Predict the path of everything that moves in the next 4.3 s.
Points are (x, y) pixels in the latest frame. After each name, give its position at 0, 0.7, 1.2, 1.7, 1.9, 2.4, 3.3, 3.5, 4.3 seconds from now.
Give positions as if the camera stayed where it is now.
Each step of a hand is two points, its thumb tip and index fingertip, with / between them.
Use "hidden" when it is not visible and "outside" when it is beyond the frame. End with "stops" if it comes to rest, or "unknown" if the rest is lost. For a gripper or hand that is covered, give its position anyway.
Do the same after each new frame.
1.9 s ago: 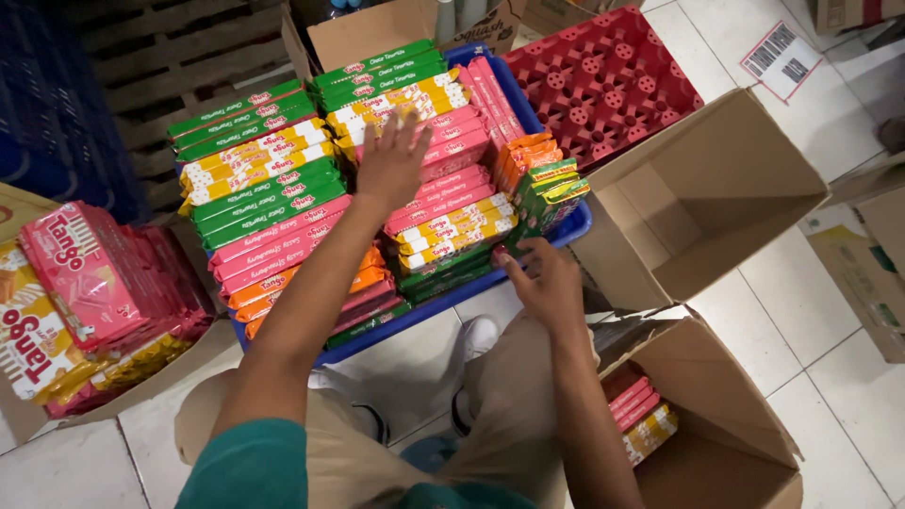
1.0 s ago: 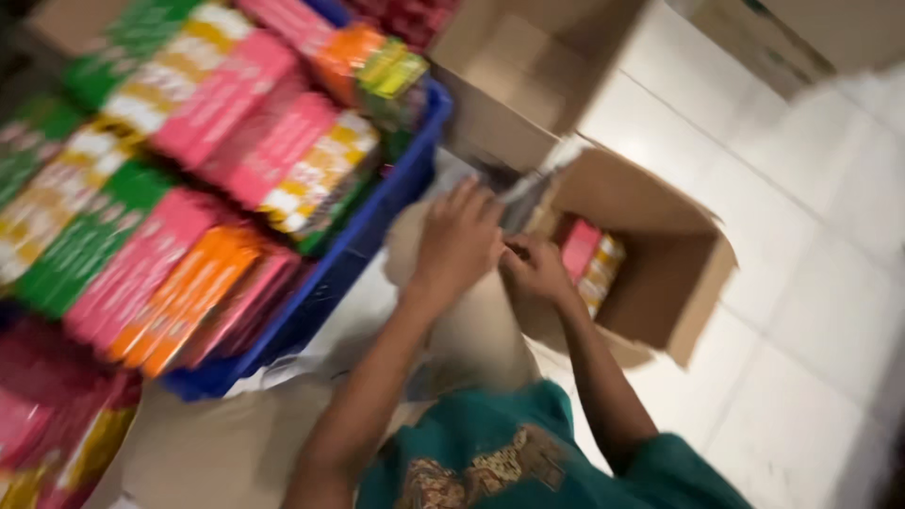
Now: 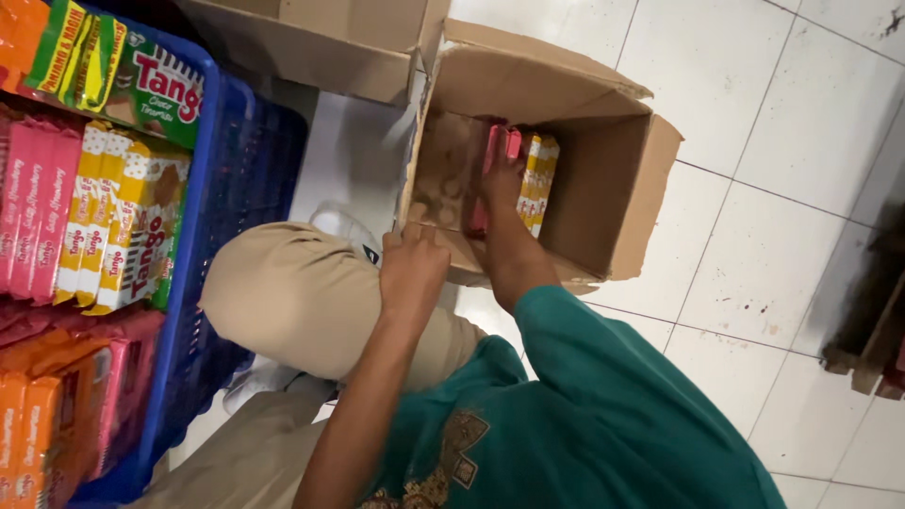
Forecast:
stack of pink wafer packs: (495, 175) (501, 212) (99, 372) outside outside outside outside stops
left hand: (429, 251)/(433, 258) (445, 259)/(425, 238) (193, 334)/(87, 226) outside (13, 222)/outside (22, 239)/outside (294, 243)/(269, 196) (435, 286)/(445, 258) (430, 264)/(441, 261)
right hand: (484, 165)/(506, 130) (508, 192)/(560, 128) (215, 250)/(258, 120) (163, 299)/(154, 245) (161, 294)/(154, 249) (158, 301)/(156, 257) (372, 210)/(367, 202) (485, 182)/(491, 169) (500, 181)/(538, 170)

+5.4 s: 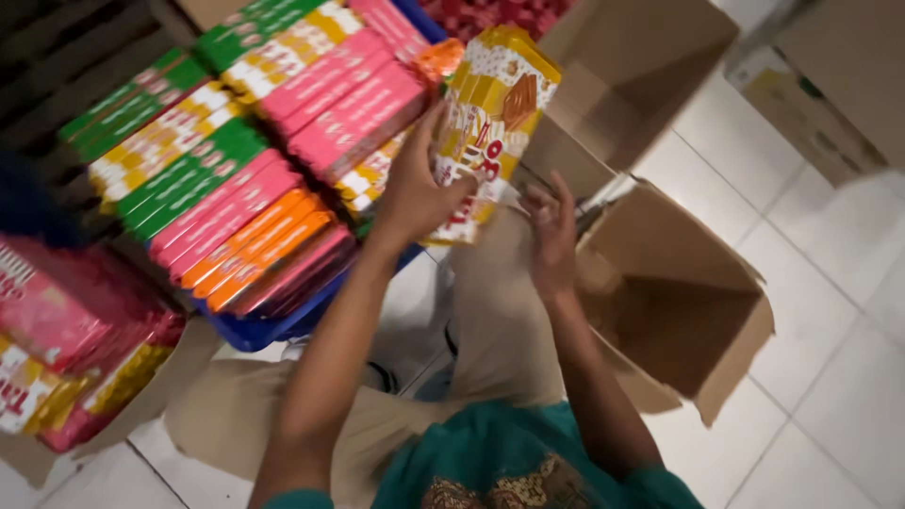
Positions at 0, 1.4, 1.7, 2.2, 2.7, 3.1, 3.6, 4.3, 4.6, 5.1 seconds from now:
stack of yellow wafer packs: (488, 134) (384, 144) stops
open cardboard box with torn flaps: (667, 297) (667, 297) (662, 292) (694, 247) (717, 199) (724, 217) (673, 243) stops
cardboard box of wafer packs: (78, 368) (78, 368) (78, 368) (78, 368) (78, 368) (78, 368) (78, 368) (78, 368) (82, 349) (103, 359)
left hand: (483, 184)/(448, 99) (475, 166)/(476, 133) (590, 300)/(595, 290) (600, 286)/(619, 259) (606, 282)/(614, 268) (552, 271)/(556, 257) (287, 366)/(270, 354) (188, 381)/(163, 370) (186, 341)/(185, 334) (186, 376)/(190, 366)
right hand: (544, 208)/(556, 175) (496, 253)/(503, 218) (584, 355)/(604, 321) (651, 326)/(665, 312) (675, 268)/(697, 242) (611, 196)/(646, 175) (311, 331)/(287, 316) (231, 397)/(201, 364) (239, 387)/(212, 364) (232, 390)/(214, 361)

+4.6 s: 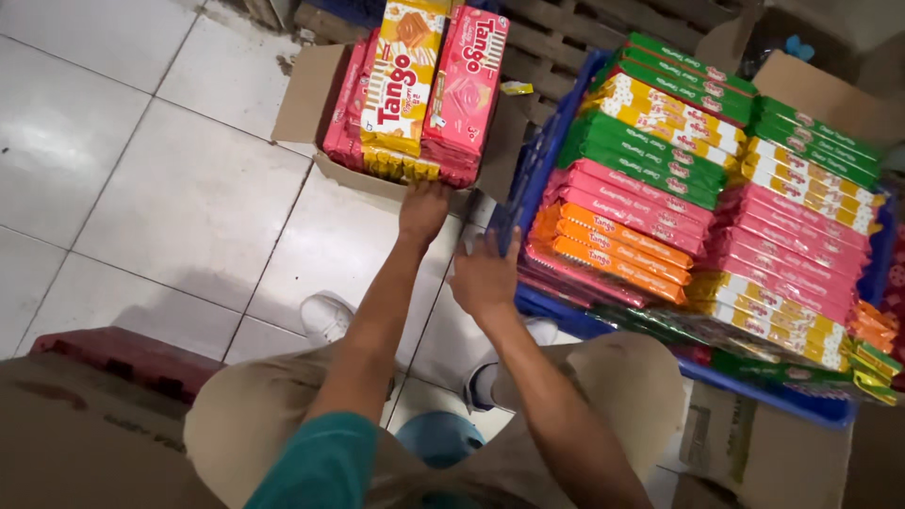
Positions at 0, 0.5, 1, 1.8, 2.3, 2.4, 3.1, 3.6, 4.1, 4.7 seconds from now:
cardboard box of wafer packs: (407, 120) (411, 143) (401, 184) (405, 178) (375, 191) (374, 192) (386, 206) (396, 236) stops
stack of yellow wafer packs: (402, 78) (402, 78) (402, 78) (402, 78) (402, 78) (402, 78) (402, 78) (402, 78) (402, 78) (386, 191)
left hand: (442, 194)/(445, 189) (416, 211)/(423, 209) (378, 252)/(359, 238) (373, 244)/(350, 218) (329, 246)/(293, 225) (344, 241)/(313, 219) (341, 267)/(314, 237) (353, 282)/(308, 258) (319, 261)/(286, 247) (303, 255)/(277, 216)
right hand: (452, 280)/(461, 246) (448, 277)/(463, 245) (427, 282)/(436, 250) (460, 216)/(475, 215) (414, 249)/(431, 225) (414, 251)/(427, 229) (410, 276)/(429, 258) (400, 357)/(417, 335) (395, 324)/(377, 259) (422, 225)/(422, 163)

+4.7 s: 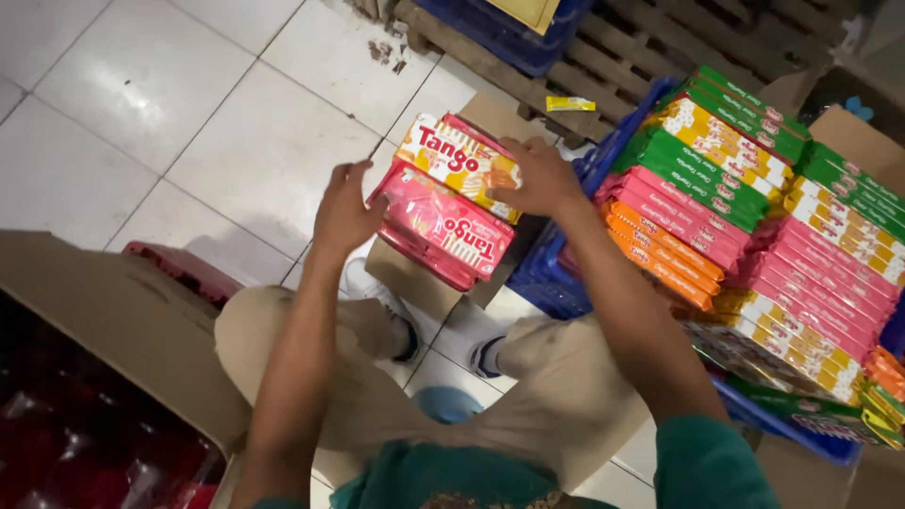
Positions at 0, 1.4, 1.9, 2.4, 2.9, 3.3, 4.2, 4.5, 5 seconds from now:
stack of yellow wafer packs: (460, 165) (474, 157) (533, 118) (823, 60) (792, 103) (784, 104) (792, 95) stops
stack of pink wafer packs: (441, 219) (441, 219) (441, 219) (441, 219) (441, 219) (441, 219) (446, 220) (441, 221) (482, 174)
left hand: (385, 202)/(371, 164) (399, 200)/(386, 164) (554, 144)/(485, 95) (741, 102)/(842, 10) (765, 121)/(814, 98) (772, 130)/(846, 82) (428, 249)/(481, 201) (430, 238)/(474, 199) (494, 185)/(465, 138)
right hand: (491, 195)/(501, 143) (492, 193)/(499, 126) (526, 199)/(577, 120) (520, 279)/(523, 256) (556, 259)/(540, 233) (552, 245)/(542, 237) (540, 232)/(547, 210) (535, 234)/(542, 205) (518, 228)/(548, 153)

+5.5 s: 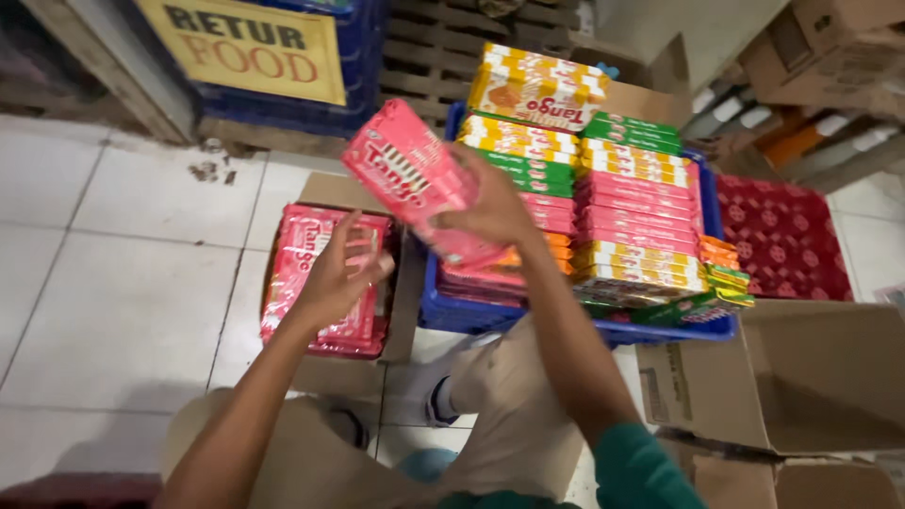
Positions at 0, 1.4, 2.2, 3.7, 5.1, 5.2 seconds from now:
stack of pink wafer packs: (424, 184) (524, 115) (533, 111) stops
stack of pink wafer packs: (300, 271) (300, 271) (286, 272) (318, 220) (523, 154) (524, 153)
left hand: (390, 266)/(359, 216) (374, 282)/(377, 252) (313, 280)/(292, 243) (325, 229)/(283, 198) (403, 266)/(398, 230) (403, 271)/(398, 236)
right hand: (434, 226)/(444, 147) (526, 143)/(526, 83) (409, 245)/(407, 203) (394, 256)/(396, 199) (520, 187)/(518, 128) (517, 184)/(517, 127)

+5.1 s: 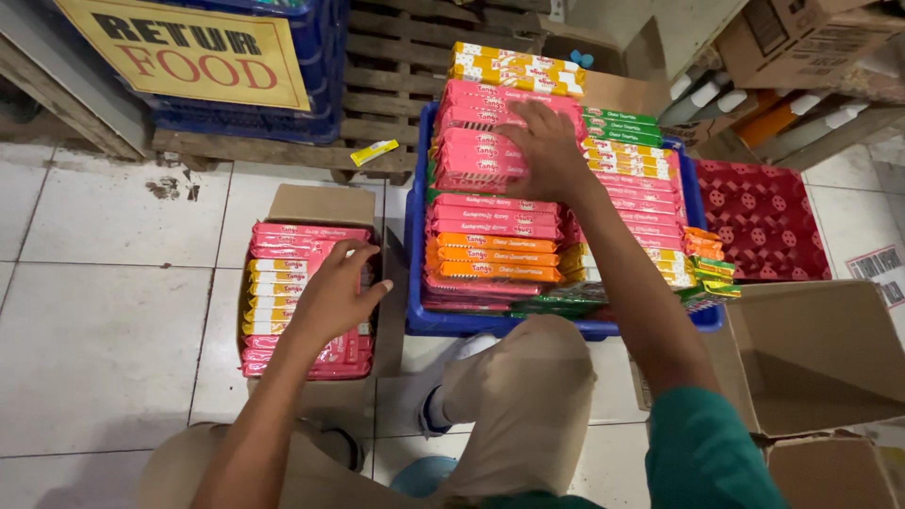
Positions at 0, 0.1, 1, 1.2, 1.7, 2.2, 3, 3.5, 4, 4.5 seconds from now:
stack of pink wafer packs: (339, 297) (339, 297) (339, 297) (329, 301) (328, 303) (363, 278) (498, 202) (498, 205) stops
left hand: (385, 287)/(377, 249) (385, 292)/(377, 255) (351, 301)/(310, 252) (363, 325)/(311, 271) (357, 321)/(298, 273) (371, 302)/(313, 243) (394, 306)/(362, 247) (385, 311)/(366, 260) (316, 344)/(322, 328) (312, 366)/(326, 338)
right hand: (501, 194)/(495, 132) (498, 191)/(494, 131) (447, 200)/(457, 142) (405, 271)/(389, 236) (387, 294)/(375, 263) (383, 270)/(395, 219) (508, 238)/(479, 160) (489, 224)/(481, 180) (466, 227)/(473, 173) (372, 306)/(371, 282)

